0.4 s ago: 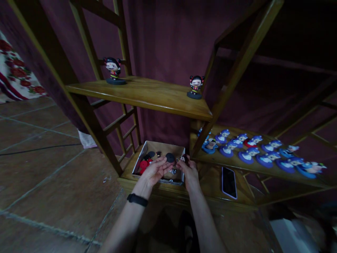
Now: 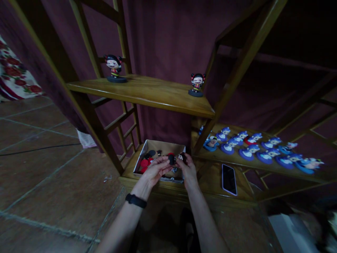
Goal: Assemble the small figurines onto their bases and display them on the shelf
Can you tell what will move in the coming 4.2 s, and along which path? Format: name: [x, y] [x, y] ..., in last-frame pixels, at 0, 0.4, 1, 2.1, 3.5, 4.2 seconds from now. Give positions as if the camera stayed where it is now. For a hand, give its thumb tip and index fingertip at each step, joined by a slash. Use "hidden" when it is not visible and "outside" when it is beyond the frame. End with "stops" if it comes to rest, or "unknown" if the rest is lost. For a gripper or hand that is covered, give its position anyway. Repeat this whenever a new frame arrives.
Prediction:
small black-haired doll figurine: [181, 158] [177, 158] [175, 159] [177, 159] [175, 160] [174, 160]
right hand: [178, 159]/[181, 154] [174, 160]/[177, 153] [172, 161]/[175, 154] [174, 160]/[176, 154] [172, 162]/[173, 156] [172, 164]/[174, 153]

